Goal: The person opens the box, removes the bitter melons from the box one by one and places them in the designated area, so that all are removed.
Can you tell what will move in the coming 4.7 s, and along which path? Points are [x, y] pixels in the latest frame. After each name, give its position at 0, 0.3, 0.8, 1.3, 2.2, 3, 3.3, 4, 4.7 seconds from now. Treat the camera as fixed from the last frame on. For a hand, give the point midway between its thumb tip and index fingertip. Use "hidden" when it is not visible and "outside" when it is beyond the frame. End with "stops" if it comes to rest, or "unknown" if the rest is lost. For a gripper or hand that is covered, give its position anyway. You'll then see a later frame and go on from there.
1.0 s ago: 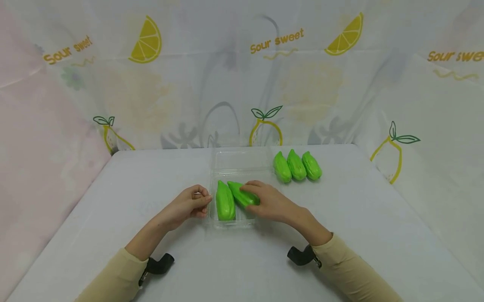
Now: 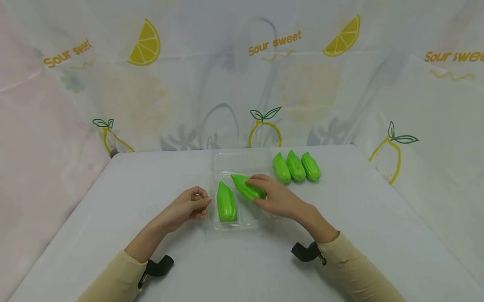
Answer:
green bitter melon: [248, 188] [253, 183] [259, 176] [268, 169] [285, 158] [302, 155] [309, 154] [319, 156] [324, 159]
right hand: [245, 193] [248, 188] [256, 181] [264, 174] [281, 162] [299, 157] [307, 156] [316, 158] [322, 161]

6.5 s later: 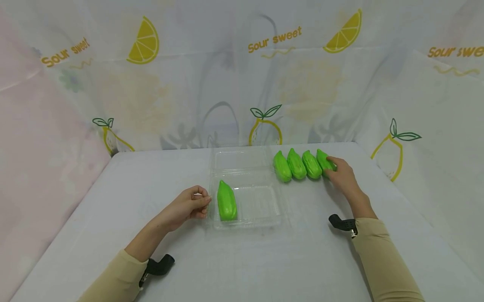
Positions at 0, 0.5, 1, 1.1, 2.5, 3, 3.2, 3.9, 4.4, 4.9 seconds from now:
right hand: [324, 164] [324, 164] [326, 161] [326, 160] [296, 155] [276, 164] [270, 168] [248, 188] [239, 194] [230, 199]

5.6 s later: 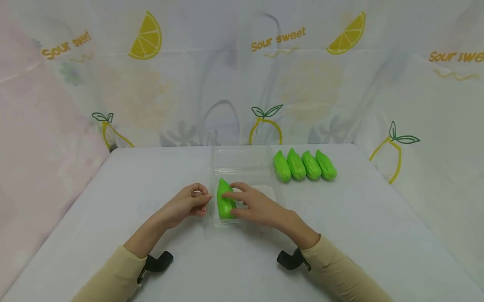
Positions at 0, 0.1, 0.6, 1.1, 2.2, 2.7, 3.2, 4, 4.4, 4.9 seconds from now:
green bitter melon: [226, 200] [226, 200] [227, 199] [226, 199] [232, 192] [239, 184] [244, 179] [254, 172] [261, 168] [273, 162]
right hand: [221, 205] [221, 206] [223, 205] [223, 206] [230, 200] [236, 193] [242, 187] [252, 181] [258, 177] [270, 169]

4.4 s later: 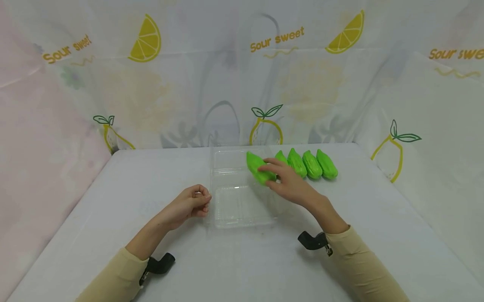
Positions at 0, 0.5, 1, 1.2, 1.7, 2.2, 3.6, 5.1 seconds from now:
green bitter melon: [261, 169] [273, 162] [286, 158] [290, 156] [303, 153] [318, 151] [340, 158] [340, 163]
right hand: [258, 177] [270, 169] [283, 163] [287, 162] [301, 158] [315, 155] [339, 160] [341, 164]

